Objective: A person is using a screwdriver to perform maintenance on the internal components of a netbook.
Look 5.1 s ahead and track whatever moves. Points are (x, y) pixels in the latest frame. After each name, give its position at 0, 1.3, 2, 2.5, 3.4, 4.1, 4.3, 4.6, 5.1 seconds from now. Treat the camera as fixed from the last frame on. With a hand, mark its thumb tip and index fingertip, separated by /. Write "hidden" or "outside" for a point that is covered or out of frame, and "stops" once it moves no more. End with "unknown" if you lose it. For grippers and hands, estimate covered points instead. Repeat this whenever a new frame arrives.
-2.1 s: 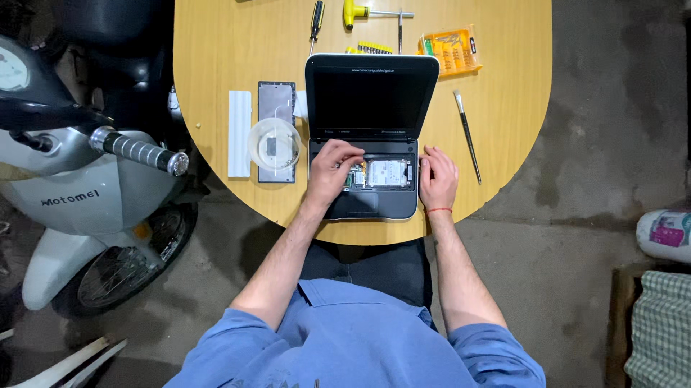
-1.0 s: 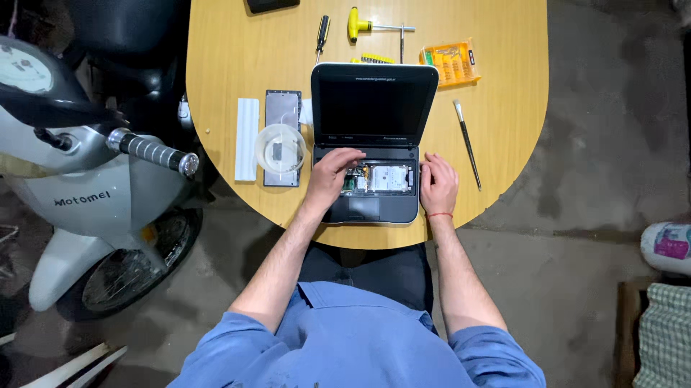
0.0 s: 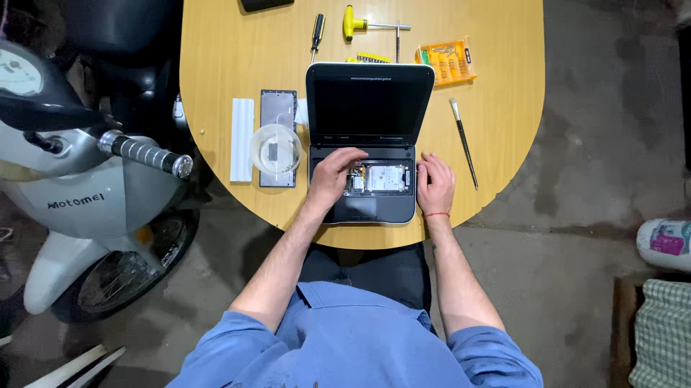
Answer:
red and orange screwdriver: (357, 165) (366, 168) (360, 165) (357, 164) (356, 165) (347, 152) (347, 147) (346, 157) (383, 195)
left hand: (352, 160)/(366, 156) (369, 169)/(370, 161) (353, 164)/(367, 156) (358, 161)/(360, 152) (350, 161)/(365, 159) (341, 157)/(335, 145) (334, 161)/(327, 152) (343, 174)/(337, 171) (378, 209)/(376, 194)
right hand: (420, 166)/(416, 163) (420, 166)/(415, 164) (420, 166)/(416, 164) (420, 167)/(415, 164) (420, 167)/(415, 164) (420, 167)/(416, 165) (421, 167)/(416, 165) (420, 168)/(416, 166) (411, 189)/(407, 181)

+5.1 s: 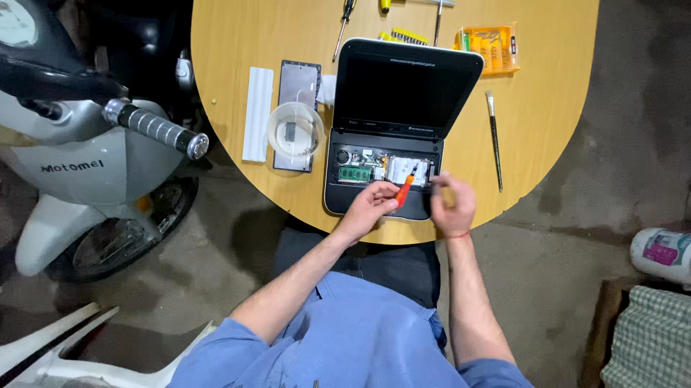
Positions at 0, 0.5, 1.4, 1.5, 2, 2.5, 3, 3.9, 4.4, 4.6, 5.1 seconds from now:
red and orange screwdriver: (405, 189) (420, 189) (421, 179) (415, 179) (378, 185) (374, 183) (373, 182) (396, 175) (361, 179) (361, 180) (371, 178)
clear round plastic container: (295, 130) (295, 130) (322, 149) (330, 158) (351, 177) (355, 180) (357, 183) (306, 152) (342, 178) (348, 182) (347, 180)
left hand: (398, 204)/(397, 187) (351, 175)/(351, 164) (295, 153)/(295, 134) (303, 159)/(304, 140) (323, 172)/(328, 153) (330, 175)/(335, 155) (333, 177)/(338, 157) (280, 151)/(282, 136) (322, 174)/(325, 159) (329, 179)/(334, 162) (327, 175)/(333, 158)
right hand: (433, 185)/(431, 177) (411, 185)/(406, 179) (419, 178)/(428, 171) (420, 179)/(422, 171) (372, 190)/(375, 179) (371, 190)/(375, 179) (370, 188)/(372, 176) (396, 179)/(404, 167) (358, 187)/(361, 175) (360, 187)/(359, 175) (370, 183)/(373, 173)

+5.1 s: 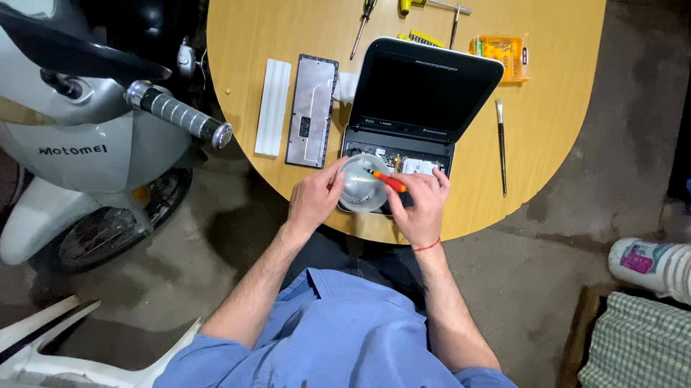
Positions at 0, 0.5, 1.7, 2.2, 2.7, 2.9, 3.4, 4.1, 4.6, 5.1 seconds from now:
red and orange screwdriver: (389, 181) (406, 174) (387, 190) (372, 197) (381, 186) (394, 180) (399, 178) (402, 178) (403, 178) (399, 182)
left hand: (345, 176)/(350, 160) (344, 174)/(340, 156) (339, 167)/(345, 151) (342, 174)/(339, 156) (340, 172)/(340, 157) (347, 179)/(350, 168) (358, 178)/(359, 175) stops
right hand: (387, 187)/(391, 177) (410, 176)/(412, 167) (382, 196)/(388, 185) (367, 200)/(369, 192) (379, 190)/(383, 182) (395, 184)/(398, 175) (403, 180)/(406, 169) (406, 179)/(409, 169) (405, 180)/(409, 169) (398, 188)/(401, 179)

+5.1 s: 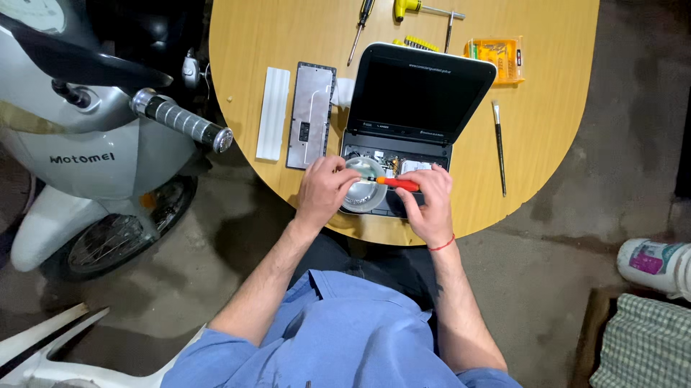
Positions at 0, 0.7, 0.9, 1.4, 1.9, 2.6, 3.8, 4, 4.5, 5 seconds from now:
red and orange screwdriver: (396, 183) (402, 179) (403, 180) (402, 181) (400, 181) (408, 179) (419, 178) (414, 175) (401, 178) (400, 178)
clear round plastic container: (362, 184) (362, 184) (362, 184) (362, 184) (362, 184) (362, 182) (310, 140) stops
left hand: (360, 176)/(356, 179) (362, 175)/(361, 176) (364, 175)/(363, 174) (364, 177)/(364, 175) (364, 177)/(363, 173) (343, 176)/(342, 161) (290, 149)/(278, 134) (306, 163)/(310, 157) (356, 219)/(340, 163) (365, 211)/(345, 153)
right hand: (395, 188)/(398, 179) (406, 182)/(407, 172) (408, 182)/(408, 172) (404, 183)/(407, 176) (403, 183)/(404, 176) (413, 182)/(414, 172) (423, 179)/(424, 169) (418, 176)/(418, 167) (408, 179)/(408, 170) (404, 179)/(405, 171)

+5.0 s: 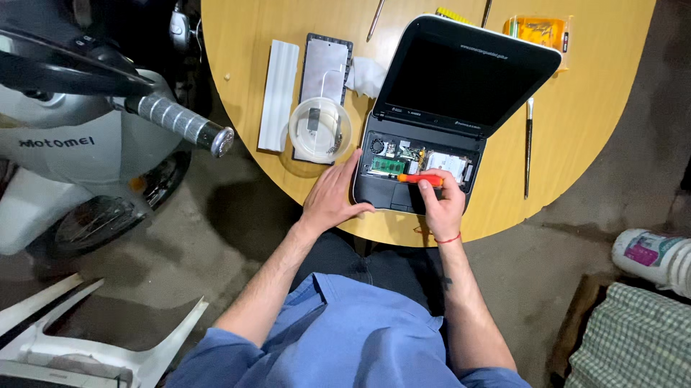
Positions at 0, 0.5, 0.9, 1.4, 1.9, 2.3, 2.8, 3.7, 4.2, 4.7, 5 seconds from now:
red and orange screwdriver: (418, 179) (405, 178) (407, 176) (424, 174) (414, 180) (411, 177) (439, 179) (468, 190) (473, 192) (448, 188) (446, 187)
left hand: (377, 213)/(359, 149) (371, 195)/(361, 154) (368, 191)/(362, 154) (371, 190)/(363, 154) (370, 188)/(364, 154) stops
right hand: (422, 179)/(424, 171) (407, 180)/(408, 171) (409, 177)/(410, 169) (428, 176)/(430, 167) (415, 183)/(417, 173) (411, 180)/(413, 172) (443, 180)/(445, 174) (471, 191)/(473, 184) (475, 194)/(477, 187) (446, 191)/(451, 184) (445, 188)/(448, 183)

